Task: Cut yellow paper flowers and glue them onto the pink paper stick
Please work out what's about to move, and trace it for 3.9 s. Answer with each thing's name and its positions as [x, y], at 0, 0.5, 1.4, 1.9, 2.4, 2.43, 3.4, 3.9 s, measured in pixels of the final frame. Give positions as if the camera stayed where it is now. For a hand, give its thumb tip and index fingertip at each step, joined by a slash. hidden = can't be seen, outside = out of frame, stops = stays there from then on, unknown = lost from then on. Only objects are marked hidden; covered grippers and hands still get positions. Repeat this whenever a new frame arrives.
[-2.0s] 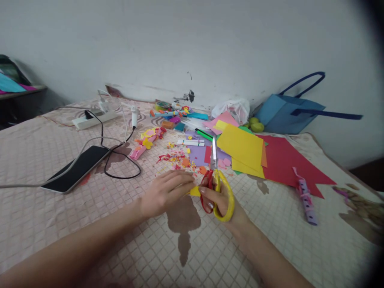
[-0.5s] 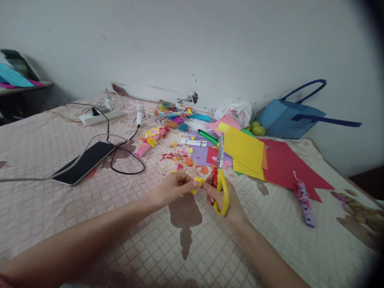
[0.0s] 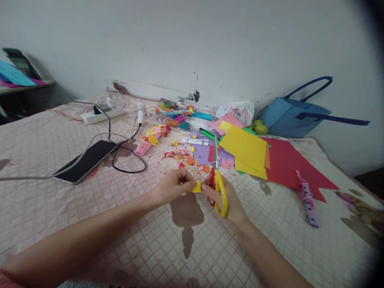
scissors with yellow and red handles: [216, 174] [218, 173] [217, 173] [216, 173] [217, 173] [217, 174] [207, 182] [202, 187]
small yellow paper flower cutout: [197, 187] [199, 185] [199, 189] [199, 189] [199, 186] [198, 186] [183, 158] [181, 157]
left hand: [198, 185]/[194, 189] [202, 188]/[196, 193] [203, 191]/[196, 197] [197, 187]/[205, 183] [195, 187]/[194, 191] [196, 188]/[194, 192] [186, 157]/[181, 162] [186, 156]/[177, 160]

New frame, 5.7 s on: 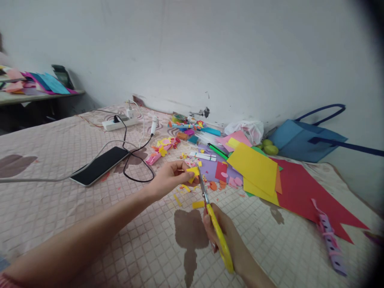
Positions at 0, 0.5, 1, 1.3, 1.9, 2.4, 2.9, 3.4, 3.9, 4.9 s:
scissors with yellow and red handles: hidden [225, 193] [226, 193] [235, 189] [225, 193] [228, 193] [233, 190] [223, 193] [224, 193] [222, 196]
small yellow paper flower cutout: [193, 174] [200, 186] [203, 195] [197, 200] [204, 201] [206, 204] [206, 201] [207, 207] [206, 203] [202, 192]
small yellow paper rectangle: hidden hidden hidden [212, 193] [207, 223] stops
left hand: [197, 174]/[189, 176] [204, 188]/[198, 192] [206, 195]/[202, 199] [200, 200]/[194, 205] [207, 204]/[200, 206] [209, 211]/[202, 209] [207, 199]/[201, 205] [209, 202]/[203, 207] [208, 204]/[202, 207] [205, 191]/[199, 196]

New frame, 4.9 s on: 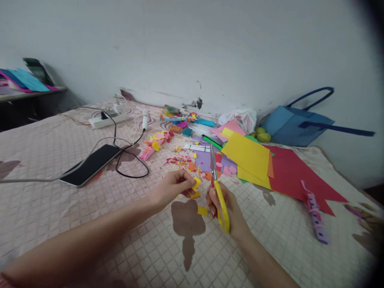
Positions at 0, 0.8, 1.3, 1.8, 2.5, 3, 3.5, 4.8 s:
scissors with yellow and red handles: [215, 185] [211, 190] [210, 190] [209, 190] [209, 190] [209, 191] [208, 191] [232, 180]
small yellow paper flower cutout: [196, 183] [197, 157] [196, 158] [195, 159] [194, 159] [193, 158] [192, 157] [210, 186]
left hand: [199, 182]/[193, 187] [198, 154]/[197, 161] [197, 156]/[195, 162] [198, 157]/[194, 162] [195, 157]/[193, 162] [193, 156]/[192, 161] [191, 155]/[189, 159] [211, 181]/[212, 182]
right hand: [208, 190]/[208, 196] [203, 194]/[204, 202] [200, 197]/[204, 203] [198, 197]/[206, 203] [198, 200]/[206, 204] [204, 189]/[205, 204] [199, 200]/[206, 205] [213, 189]/[217, 189]

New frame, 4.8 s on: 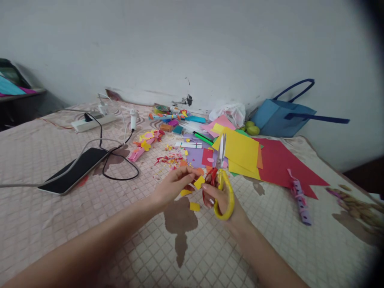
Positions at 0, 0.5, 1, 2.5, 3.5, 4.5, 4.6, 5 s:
scissors with yellow and red handles: [220, 174] [219, 173] [214, 175] [198, 188] [223, 176] [200, 189] stops
small yellow paper flower cutout: [199, 182] [197, 181] [193, 173] [180, 158] [199, 183] [183, 160] stops
left hand: [199, 177]/[201, 178] [200, 182]/[199, 182] [196, 172]/[191, 177] [181, 156]/[179, 162] [200, 183]/[197, 187] [183, 158]/[179, 162] stops
right hand: [202, 184]/[207, 184] [204, 180]/[207, 184] [204, 179]/[205, 188] [188, 196]/[196, 201] [203, 182]/[211, 182] [190, 194]/[198, 199] stops

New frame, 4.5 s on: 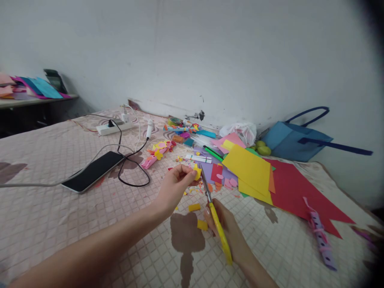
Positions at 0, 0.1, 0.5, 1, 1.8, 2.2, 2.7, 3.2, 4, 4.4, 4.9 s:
scissors with yellow and red handles: [211, 206] [211, 206] [210, 206] [210, 205] [210, 205] [210, 205] [210, 206] [210, 204] [227, 195] stops
small yellow paper flower cutout: [197, 174] [197, 174] [196, 173] [196, 173] [197, 173] [197, 173] [195, 172] [193, 170] [206, 205] [208, 202] [206, 191]
left hand: [199, 172]/[194, 176] [198, 172]/[194, 176] [198, 172]/[194, 176] [198, 172]/[194, 176] [197, 171]/[193, 176] [198, 171]/[194, 176] [196, 170]/[193, 174] [194, 168]/[191, 172] [212, 197]/[207, 201] [213, 202]/[205, 205] [208, 189]/[202, 193]
right hand: [201, 210]/[208, 217] [200, 211]/[208, 217] [199, 211]/[208, 218] [200, 212]/[209, 218] [200, 211]/[208, 218] [202, 210]/[209, 219] [200, 210]/[208, 219] [200, 210]/[208, 217] [211, 202]/[218, 203] [213, 201]/[220, 202] [216, 196]/[219, 205]

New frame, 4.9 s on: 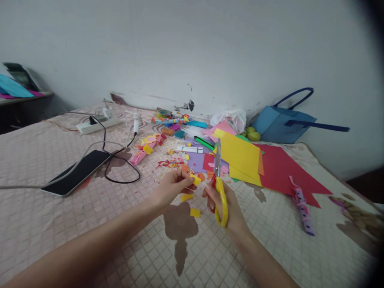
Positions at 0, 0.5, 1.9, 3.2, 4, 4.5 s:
scissors with yellow and red handles: [217, 181] [203, 192] [202, 192] stops
small yellow paper flower cutout: [196, 180] [184, 161] [184, 161] stops
left hand: [197, 179]/[192, 183] [186, 161]/[182, 165] [183, 161]/[181, 165] stops
right hand: [205, 184]/[209, 192] [193, 198]/[201, 205] [193, 199]/[202, 206] [192, 199]/[202, 207] [191, 200]/[199, 208] [190, 200]/[198, 208]

